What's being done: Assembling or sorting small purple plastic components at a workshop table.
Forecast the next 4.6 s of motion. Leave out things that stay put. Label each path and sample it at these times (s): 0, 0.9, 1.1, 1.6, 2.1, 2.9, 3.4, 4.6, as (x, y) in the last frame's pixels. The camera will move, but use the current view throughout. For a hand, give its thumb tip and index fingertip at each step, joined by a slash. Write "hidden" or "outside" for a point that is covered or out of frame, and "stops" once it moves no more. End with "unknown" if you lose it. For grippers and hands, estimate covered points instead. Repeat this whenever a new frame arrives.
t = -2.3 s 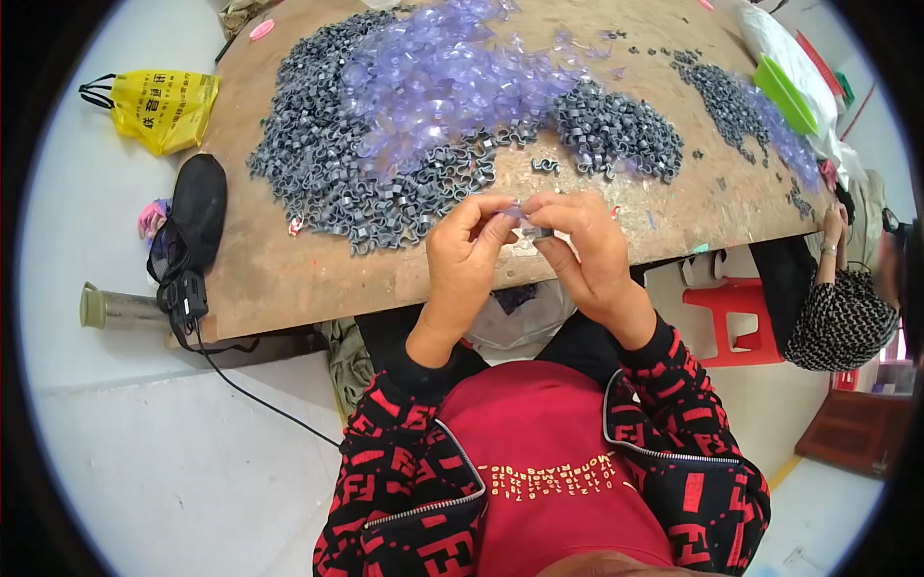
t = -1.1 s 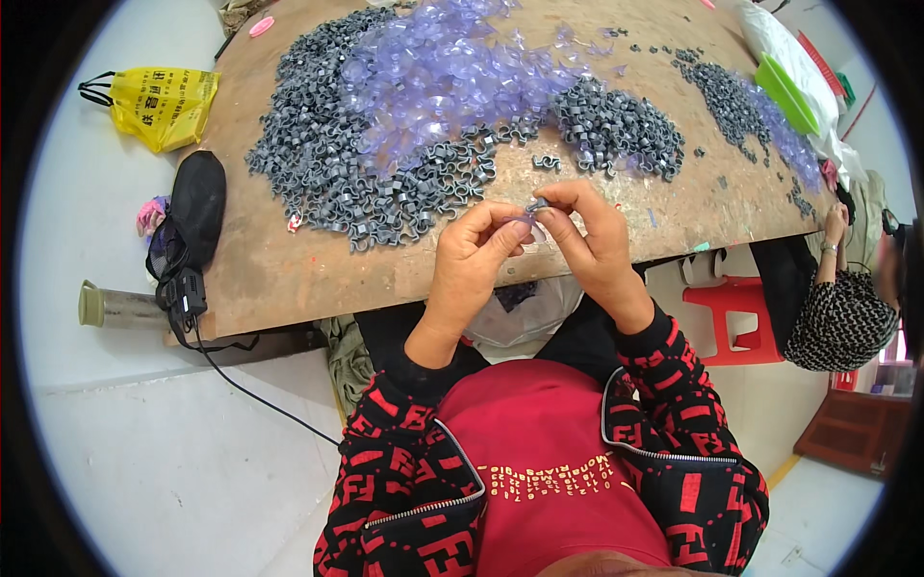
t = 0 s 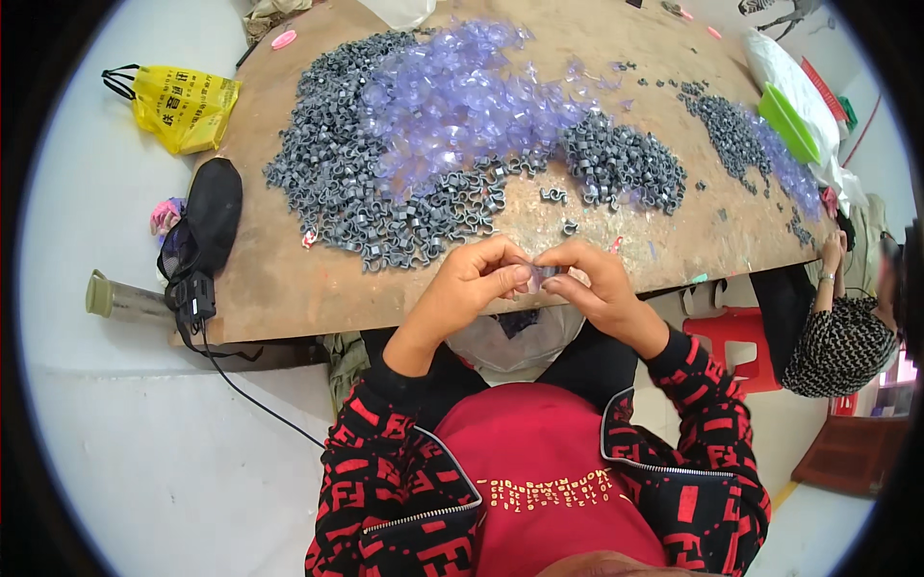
translucent purple suction cup: (533, 277) (534, 290) (535, 302) (537, 289) (540, 284) (543, 281) (532, 288) (532, 248)
gray plastic clip: (547, 273) (543, 290) (542, 297) (546, 287) (548, 284) (552, 277) hidden (542, 244)
left hand: (526, 272)/(529, 270) (527, 287)/(530, 278) (530, 295)/(537, 291) (528, 281)/(537, 286) (532, 278)/(531, 279) (529, 280)/(528, 271) (528, 283)/(530, 287) (520, 240)/(528, 238)
right hand: (547, 287)/(546, 265) (556, 289)/(559, 277) (552, 309)/(557, 287) (553, 297)/(557, 277) (553, 279)/(548, 277) (569, 264)/(553, 271) (553, 282)/(552, 272) (560, 239)/(555, 240)

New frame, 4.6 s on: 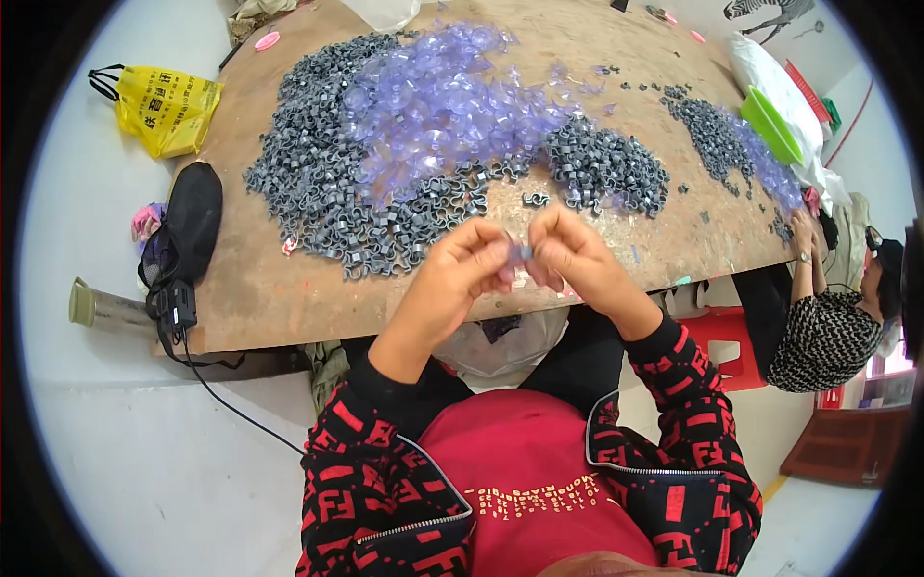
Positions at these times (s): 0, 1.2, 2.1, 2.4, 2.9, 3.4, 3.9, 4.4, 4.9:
translucent purple suction cup: (514, 255) (516, 341) hidden hidden hidden hidden hidden hidden hidden
translucent purple suction cup: hidden hidden hidden (415, 167) (505, 221) (522, 227) (510, 250) (517, 277) (515, 286)
gray plastic clip: (552, 232) (552, 232) (556, 232) (558, 233) (552, 216) (539, 223) (528, 250) (540, 285) (553, 283)
left hand: (503, 247)/(510, 246) (512, 344)/(518, 331) (422, 172)/(421, 163) (425, 169)/(417, 166) (494, 225)/(486, 229) (505, 231)/(510, 225) (513, 255)/(515, 237) (525, 284)/(525, 265) (520, 294)/(522, 277)
right hand: (542, 246)/(538, 247) (564, 244)/(564, 232) (548, 244)/(550, 235) (565, 229)/(559, 220) (564, 216)/(559, 206) (544, 233)/(550, 215) (539, 255)/(532, 232) (547, 288)/(537, 268) (553, 284)/(543, 268)

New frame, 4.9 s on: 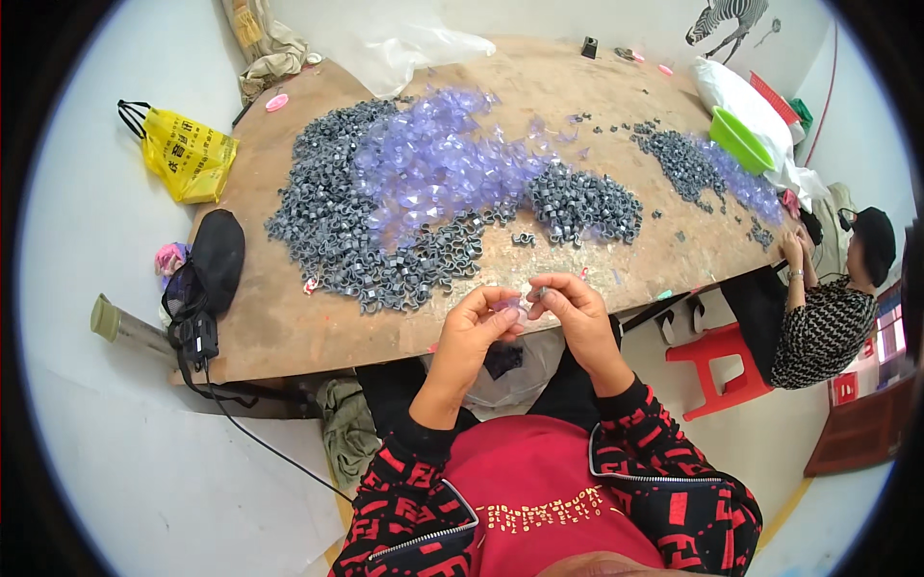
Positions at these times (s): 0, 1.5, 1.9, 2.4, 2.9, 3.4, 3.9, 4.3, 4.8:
translucent purple suction cup: (510, 306) (510, 269) (509, 266) (515, 275) (514, 280) (530, 307) (533, 339) (527, 322) (532, 329)
gray plastic clip: (539, 294) (523, 257) (527, 259) (528, 266) (522, 276) (538, 301) (541, 333) (536, 315) (542, 326)
left hand: (515, 312)/(515, 298) (504, 266)/(510, 262) (500, 267)/(509, 264) (511, 273)/(518, 270) (514, 285)/(519, 286) (522, 305)/(526, 307) (524, 332)/(529, 343) (522, 322)/(525, 316) (527, 331)/(522, 334)
right hand: (541, 301)/(532, 289) (531, 266)/(527, 244) (534, 271)/(534, 251) (535, 275)/(533, 258) (534, 282)/(530, 268) (547, 304)/(545, 297) (551, 345)/(556, 331) (550, 320)/(551, 319) (544, 333)/(546, 331)

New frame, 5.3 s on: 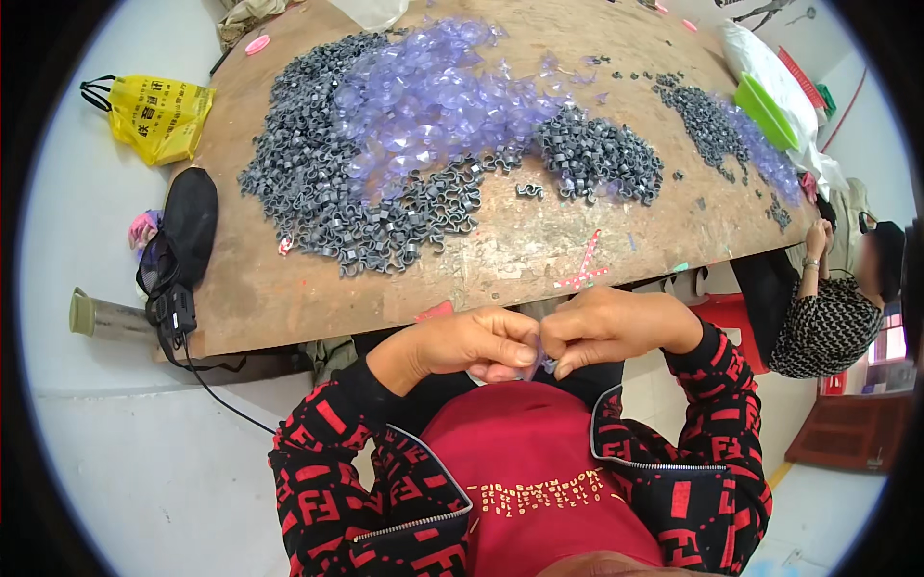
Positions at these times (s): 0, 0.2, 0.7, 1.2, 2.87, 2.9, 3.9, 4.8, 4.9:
translucent purple suction cup: (536, 356) (540, 323) (538, 309) (542, 348) (526, 332) (522, 335) hidden hidden hidden
gray plastic clip: (549, 364) (554, 320) (549, 303) (553, 348) (535, 329) (531, 337) hidden hidden hidden
left hand: (533, 350)/(521, 364) (538, 309)/(535, 322) (533, 306)/(529, 306) (534, 337)/(530, 356) (519, 330)/(522, 326) (518, 335)/(522, 332) (409, 165)/(405, 153) (498, 227)/(494, 216) (499, 232)/(494, 223)
right hand: (563, 374)/(572, 349) (562, 326)/(567, 309) (554, 304)/(553, 301) (561, 357)/(565, 337) (544, 323)/(539, 306) (543, 317)/(535, 296) (545, 211)/(540, 197) (547, 208)/(539, 190) (552, 204)/(546, 185)

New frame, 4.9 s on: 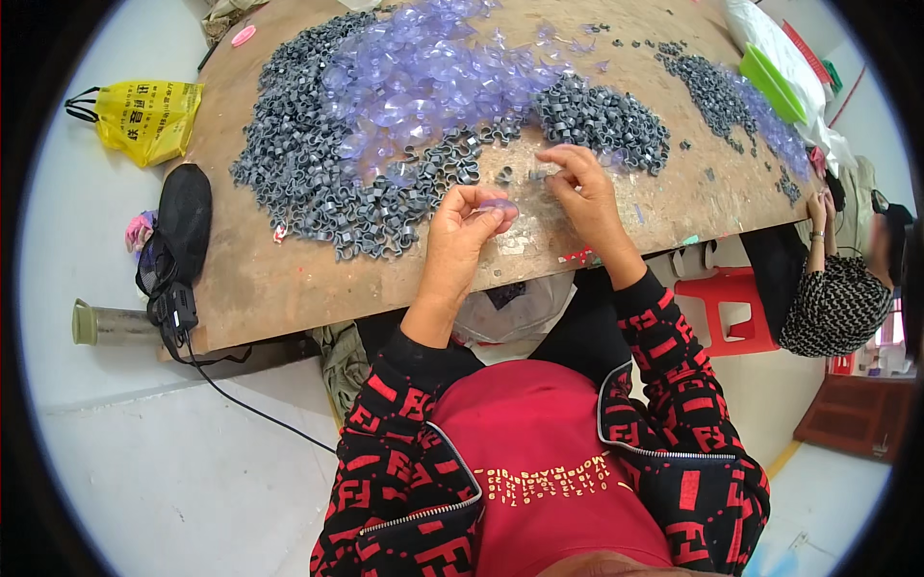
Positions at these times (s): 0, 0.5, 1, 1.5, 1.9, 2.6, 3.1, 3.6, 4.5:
translucent purple suction cup: (495, 205) (498, 220) (514, 230) (485, 296) (477, 262) (511, 251) hidden hidden hidden
bunch of gray plastic clips: (409, 203) (409, 203) (409, 203) (403, 204) (478, 153) (463, 152) stops
heap of purple suction cups: (423, 82) (423, 82) (423, 82) (423, 82) (423, 82) (423, 82) (423, 82) (427, 82) (399, 78)
left hand: (497, 207)/(492, 198) (498, 217)/(493, 205) (514, 232)/(520, 218) (480, 297)/(485, 279) (475, 264)/(479, 248) (509, 260)/(516, 244) (511, 272)/(517, 250) (515, 272)/(523, 249) (517, 266)/(526, 246)
right hand: (553, 176)/(546, 157) (609, 141)/(608, 122) (545, 160)/(535, 141) (392, 274)/(365, 268) (492, 198)/(477, 186) (564, 65)/(567, 47) (585, 40)/(599, 28) (530, 57)/(537, 55) (418, 124)/(410, 98)

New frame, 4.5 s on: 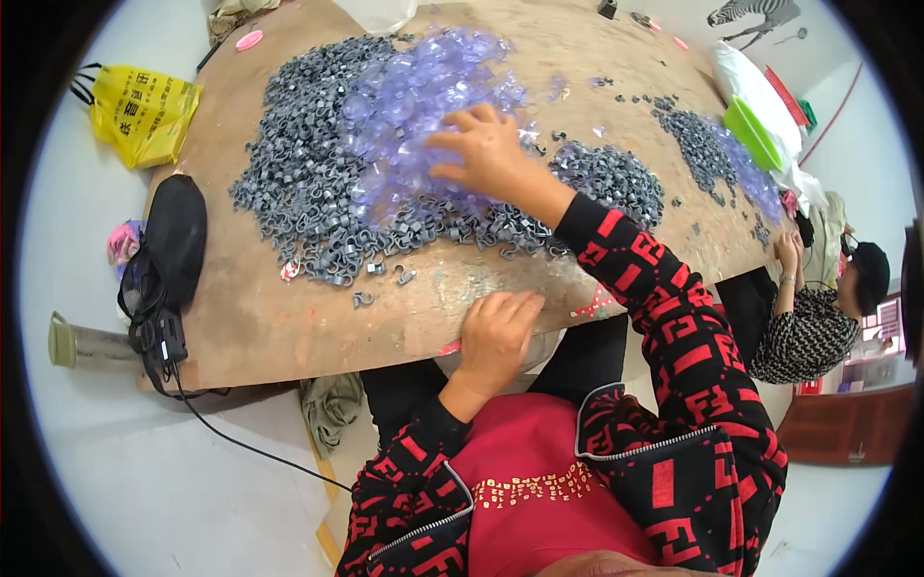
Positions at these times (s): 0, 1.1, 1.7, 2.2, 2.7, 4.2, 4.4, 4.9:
heap of purple suction cups: (426, 123) (438, 129) (438, 129) (438, 129) (438, 129) (420, 170) (438, 168) (438, 168)
left hand: (529, 319)/(539, 301) (461, 332)/(470, 308) (462, 325)/(470, 300) (460, 324)/(468, 299) (461, 318)/(471, 295) (451, 302)/(460, 284) (454, 302)/(464, 285) (457, 307)/(466, 292)
right hand: (437, 171)/(431, 144) (577, 75)/(585, 74) (555, 80)/(562, 72) (564, 96)/(558, 94) (563, 102)/(574, 96) (458, 173)/(441, 147) (493, 273)/(478, 243) (526, 217)/(520, 186)

